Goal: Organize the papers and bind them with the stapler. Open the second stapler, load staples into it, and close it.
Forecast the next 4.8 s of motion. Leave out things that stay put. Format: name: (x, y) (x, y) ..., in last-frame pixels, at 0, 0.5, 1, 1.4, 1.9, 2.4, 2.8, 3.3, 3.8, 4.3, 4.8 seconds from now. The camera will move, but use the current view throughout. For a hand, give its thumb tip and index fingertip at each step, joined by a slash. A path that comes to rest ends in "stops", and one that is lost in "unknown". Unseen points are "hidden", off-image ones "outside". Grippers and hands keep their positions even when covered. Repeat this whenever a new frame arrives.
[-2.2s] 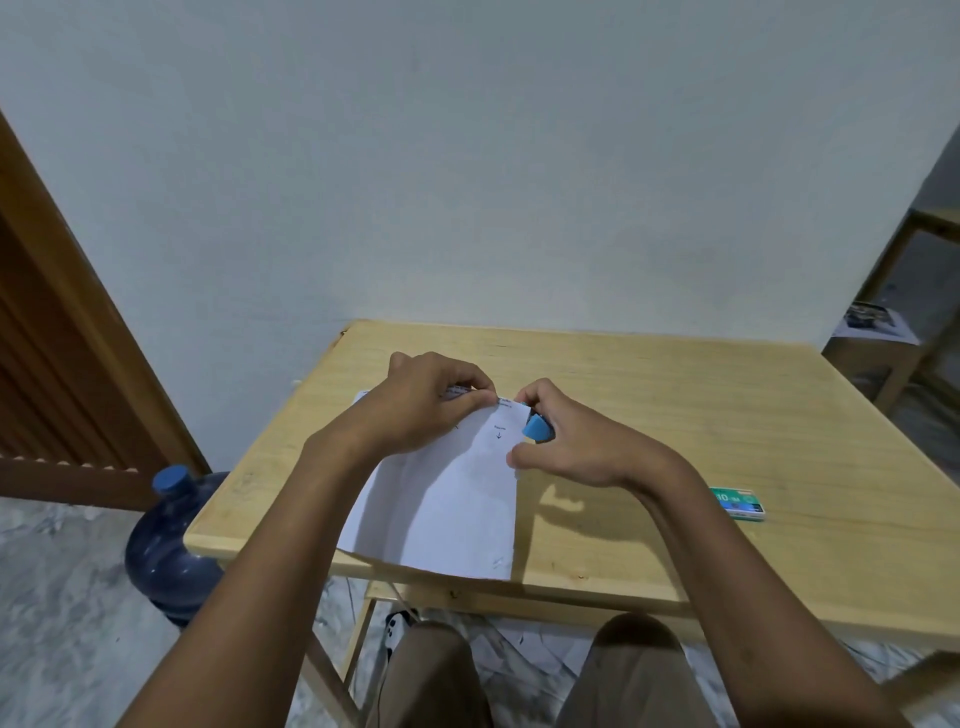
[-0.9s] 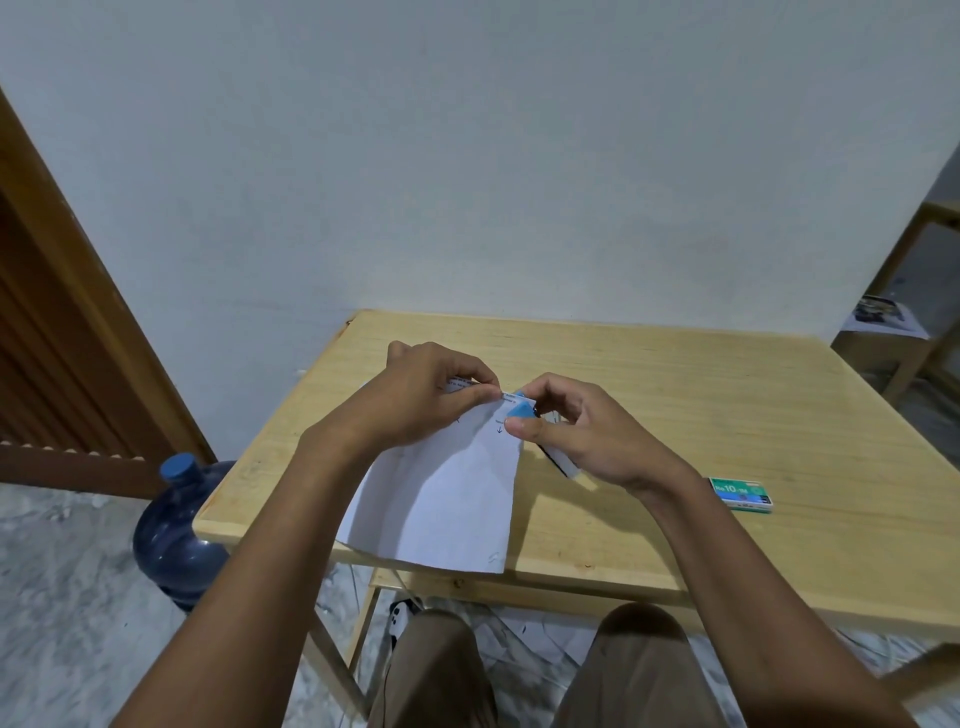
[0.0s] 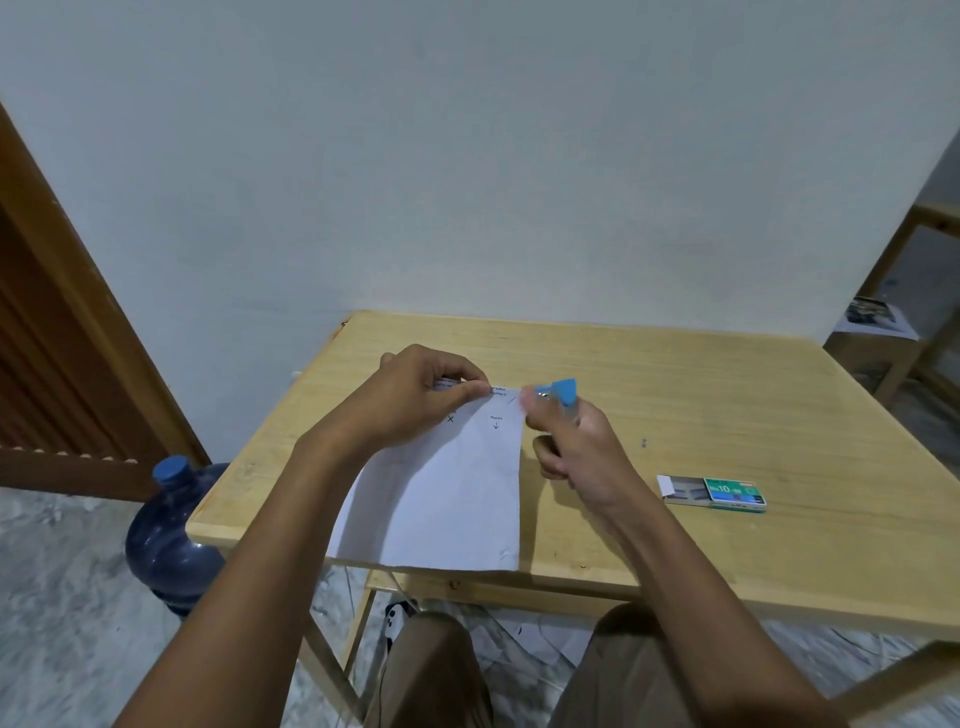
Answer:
white paper sheets: (439, 485) (426, 437) (409, 382) (403, 369) stops
blue-tipped stapler: (561, 405) (575, 384) (608, 380) (608, 374) (593, 355) stops
yellow-tipped stapler: hidden (551, 427) (551, 427) (551, 427) (551, 427) (551, 427) (550, 428) (577, 435) (583, 420) (579, 421) (555, 399)
left hand: (490, 385)/(490, 402) (415, 360)/(421, 371) (387, 373)/(379, 369) (412, 382)/(383, 375) (556, 422)/(540, 380) (555, 422)/(542, 394) (536, 412)/(530, 391) (546, 385)/(553, 413) (591, 394)/(579, 423) (564, 405)/(563, 404) (540, 374)/(555, 367)
right hand: (520, 386)/(521, 409) (538, 378)/(561, 401) (584, 384)/(585, 395) (604, 383)/(611, 395) (593, 362)/(611, 367) (581, 380)/(589, 364) (558, 399)/(570, 428) (589, 402)/(581, 428) (596, 397)/(584, 391) (625, 396)/(634, 389) (549, 377)/(540, 367)

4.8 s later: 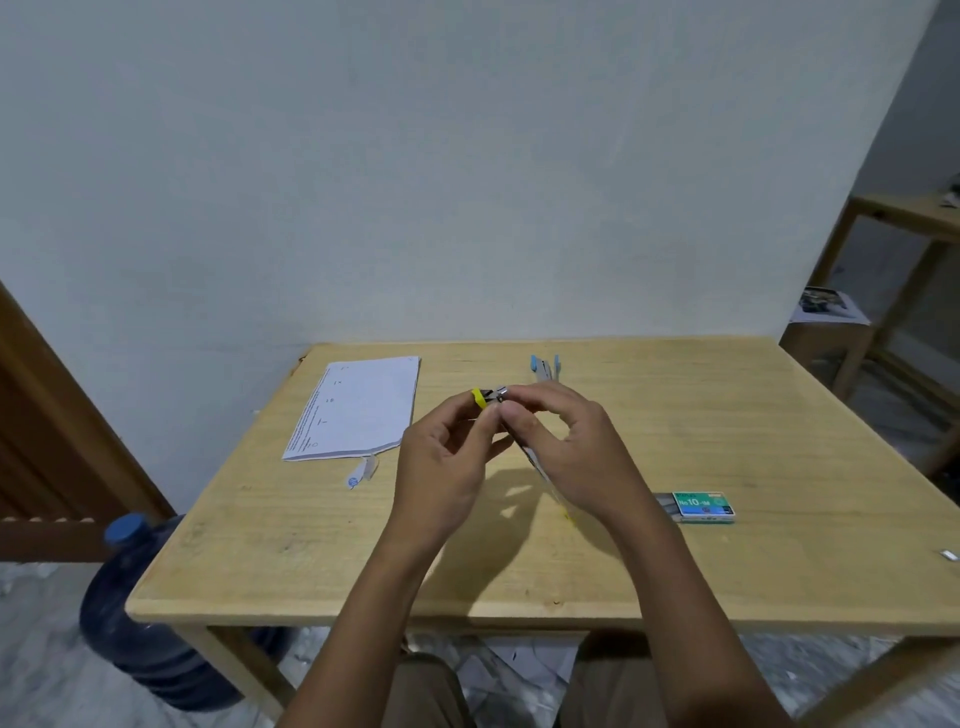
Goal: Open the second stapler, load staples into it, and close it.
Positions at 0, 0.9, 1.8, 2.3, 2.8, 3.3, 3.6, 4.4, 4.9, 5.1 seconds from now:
yellow-tipped stapler: (513, 428) (523, 438) (470, 497) (467, 492) (471, 493) (523, 421) (489, 496) (505, 506) stops
left hand: (494, 405)/(509, 396) (495, 471)/(485, 466) (482, 428)/(491, 473) (468, 429)/(491, 459) (470, 425)/(483, 451) (523, 422)/(508, 446) (504, 440)/(508, 467) (520, 454)/(523, 479) stops
right hand: (503, 407)/(494, 397) (576, 364)/(555, 365) (492, 415)/(490, 411) (482, 459)/(486, 459) (526, 414)/(501, 409) (522, 455)/(499, 437) (591, 394)/(572, 420) (659, 475)/(657, 480) (643, 513)/(636, 507) (648, 499)/(644, 513)

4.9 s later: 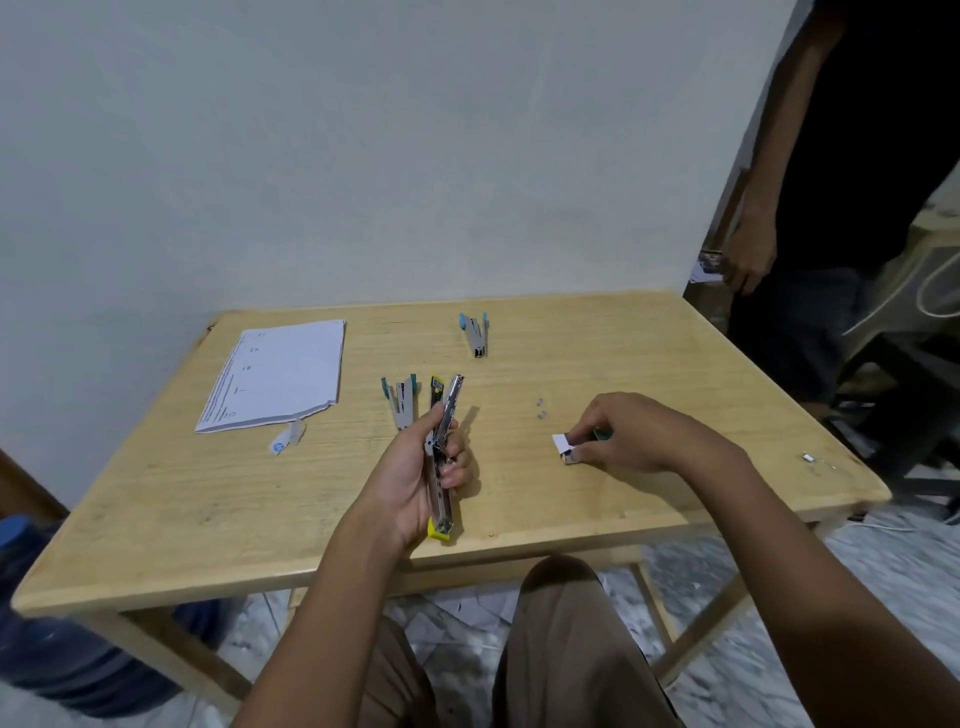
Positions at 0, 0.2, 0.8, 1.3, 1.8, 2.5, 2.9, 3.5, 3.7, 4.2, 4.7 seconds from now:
small strip of staples: hidden (573, 441) (493, 403) (454, 414) (455, 410) (442, 414) hidden hidden hidden hidden hidden
left hand: (450, 407)/(456, 428) (450, 407)/(454, 429) (455, 405)/(459, 429) (452, 412)/(451, 447) (455, 413)/(461, 433) (448, 409)/(448, 442) (444, 413)/(455, 435) (436, 414)/(461, 423) (430, 412)/(453, 429) (439, 414)/(461, 428) (437, 415)/(468, 423)
right hand: (568, 450)/(562, 446) (572, 437)/(569, 449) (504, 406)/(495, 403) (459, 412)/(446, 409) (464, 408)/(459, 423) (448, 413)/(442, 417) (458, 414)/(448, 413) (444, 449)/(441, 437) (448, 436)/(445, 422) (445, 410)/(443, 406) (447, 437)/(444, 422)

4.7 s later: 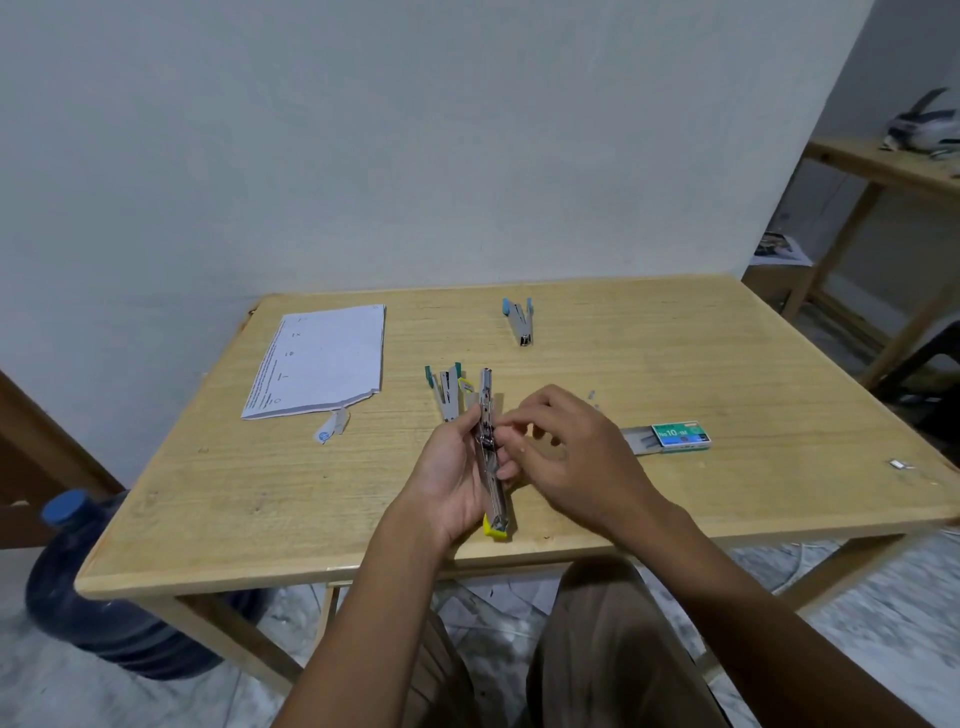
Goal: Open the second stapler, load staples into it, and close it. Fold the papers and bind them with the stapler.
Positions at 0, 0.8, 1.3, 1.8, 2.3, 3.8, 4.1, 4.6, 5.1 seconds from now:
white paper sheets: (319, 360) (319, 360) (319, 360) (319, 360) (328, 354) (319, 279) (357, 312) (341, 325) (338, 297)
yellow-tipped stapler: (489, 452) (519, 402) (527, 411) (534, 410) (522, 367) (456, 327) (448, 323) (444, 340) (473, 312)
left hand: (485, 406)/(518, 415) (509, 400)/(556, 415) (518, 402)/(567, 433) (513, 408)/(562, 432) (309, 357)/(269, 370) (290, 346)/(295, 329) (279, 318)/(316, 359) (275, 281)/(328, 306) (263, 308)/(299, 333)
right hand: (501, 432)/(496, 415) (536, 352)/(533, 332) (533, 351)/(503, 389) (532, 351)/(507, 384) (512, 305)/(496, 333) (404, 319)/(425, 340) (403, 310)/(421, 351) (388, 333)/(415, 367) (425, 303)/(442, 327)

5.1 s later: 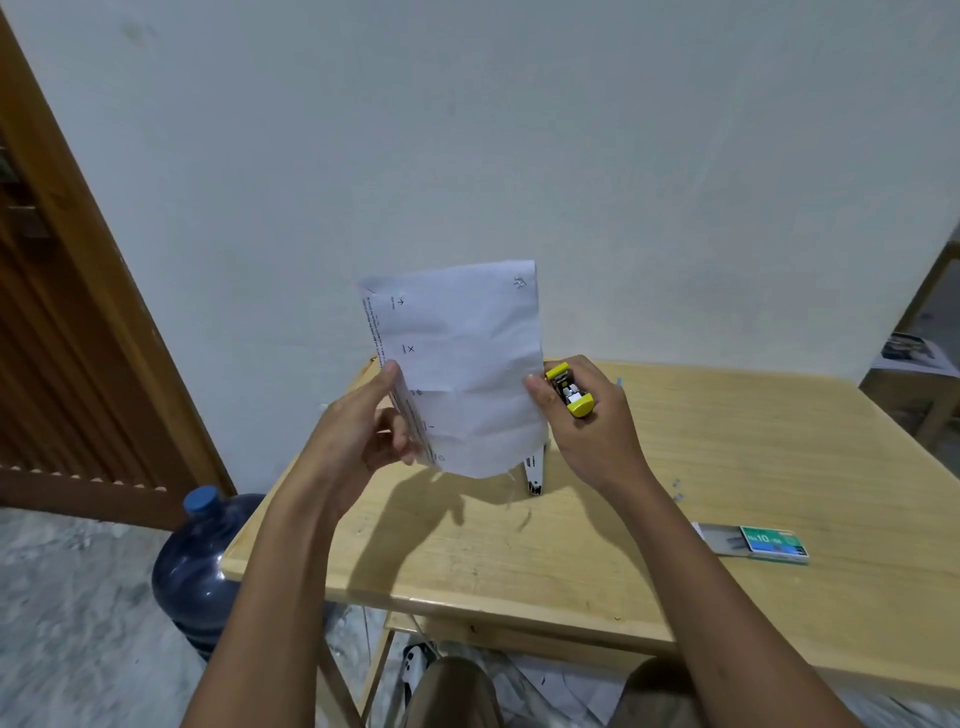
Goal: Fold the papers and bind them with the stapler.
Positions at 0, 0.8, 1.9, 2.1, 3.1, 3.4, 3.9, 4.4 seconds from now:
white paper sheets: (461, 365) (466, 373) (464, 424) (479, 466) (486, 383) (470, 355) (475, 349) (482, 354)
yellow-tipped stapler: (570, 390) (561, 418) (603, 403) (565, 394) (597, 419) (512, 486) (507, 477) (521, 469)
left hand: (401, 366)/(421, 388) (425, 384)/(421, 363) (432, 407)/(439, 396) (459, 427)/(475, 420) (462, 422)/(461, 432) (470, 399)/(473, 411) (483, 405)/(485, 430) (487, 405)/(496, 421)
right hand: (529, 378)/(541, 399) (511, 402)/(511, 401) (568, 377)/(558, 394) (514, 376)/(526, 413) (555, 385)/(563, 407) (488, 436)/(488, 453) (500, 417)/(474, 424) (505, 410)/(490, 419)

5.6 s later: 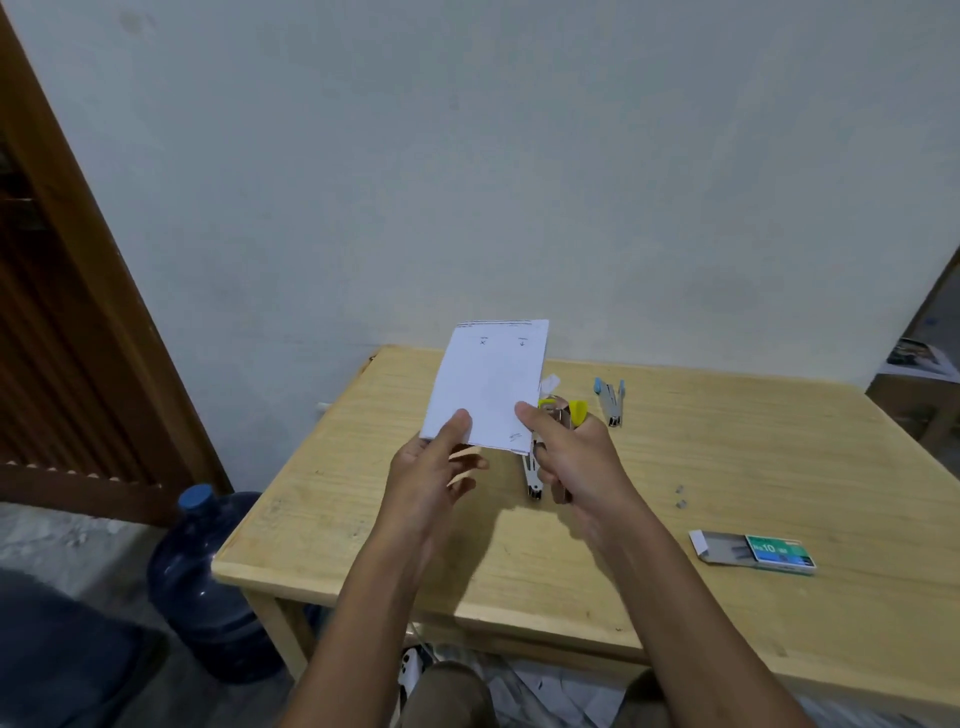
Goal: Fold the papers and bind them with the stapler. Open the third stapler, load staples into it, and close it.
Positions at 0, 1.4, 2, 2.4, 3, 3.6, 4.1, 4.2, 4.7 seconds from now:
white paper sheets: (489, 383) (419, 404) stops
yellow-tipped stapler: (562, 420) (630, 399) (617, 391) (624, 402) stops
green-tipped stapler: (533, 476) (533, 476) (533, 476) (529, 467) (530, 464) (540, 445) (509, 476) (525, 487) (530, 498)
left hand: (471, 418)/(479, 427) (548, 468)/(535, 435) (544, 464)/(529, 436) (527, 455)/(504, 472) (531, 459)/(513, 426) (526, 430)/(522, 416) (477, 403)/(505, 403) (494, 406)/(527, 407) (515, 410)/(549, 429)
right hand: (521, 405)/(533, 429) (628, 401)/(643, 414) (605, 395)/(637, 393) (531, 435)/(557, 460) (529, 427)/(534, 436) (593, 434)/(589, 433) (545, 428)/(529, 405) (530, 433)/(516, 404) (532, 441)/(522, 430)

